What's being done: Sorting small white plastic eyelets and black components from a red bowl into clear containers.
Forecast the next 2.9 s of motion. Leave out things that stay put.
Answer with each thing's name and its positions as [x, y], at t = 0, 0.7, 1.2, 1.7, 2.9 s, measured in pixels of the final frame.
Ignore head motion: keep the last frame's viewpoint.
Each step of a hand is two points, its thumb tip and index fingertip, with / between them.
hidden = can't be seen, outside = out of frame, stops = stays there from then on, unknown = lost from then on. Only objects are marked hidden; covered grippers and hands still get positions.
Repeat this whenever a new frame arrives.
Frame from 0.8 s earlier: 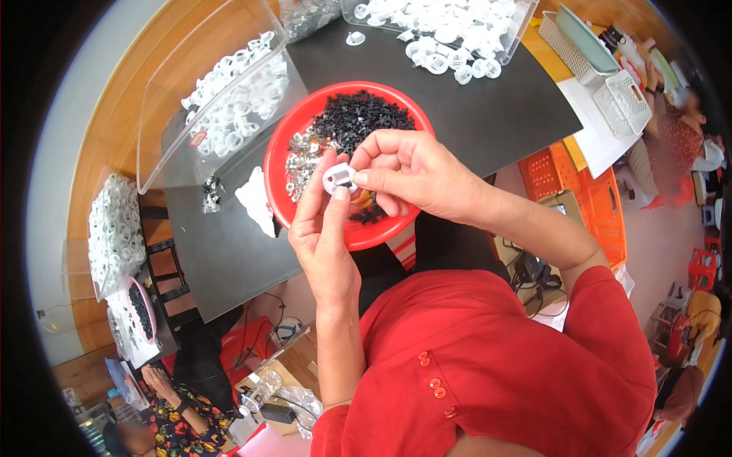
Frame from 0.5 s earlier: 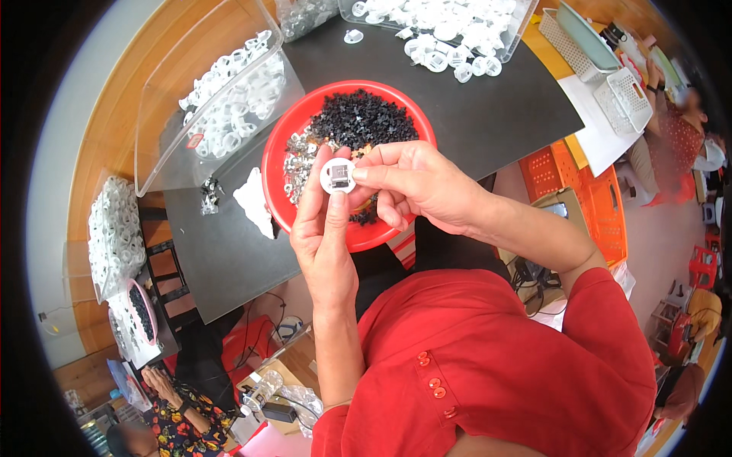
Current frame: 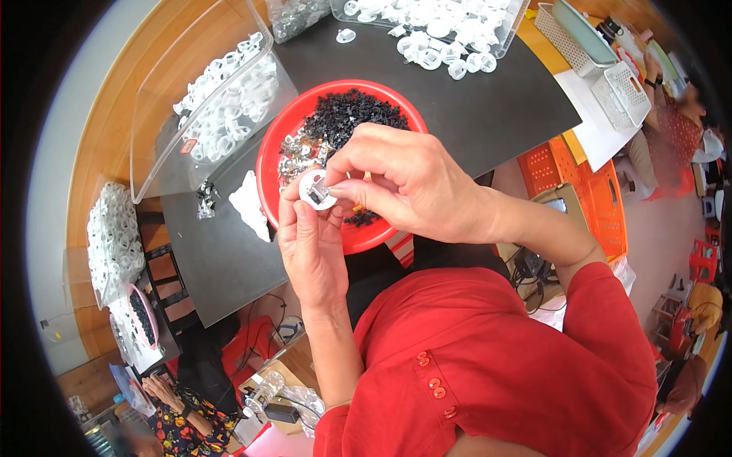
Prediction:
round white plastic eyelet with metal insert: [318, 190] [319, 197] [367, 181] [176, 41] hidden
left hand: [298, 200]/[306, 173] [312, 213]/[308, 185] [358, 194]/[355, 167] [153, 88]/[167, 77] [234, 222]/[234, 216]
right hand: [347, 191]/[346, 180] [343, 212]/[346, 201] [388, 197]/[385, 181] [500, 77]/[498, 74] [499, 71]/[496, 77]

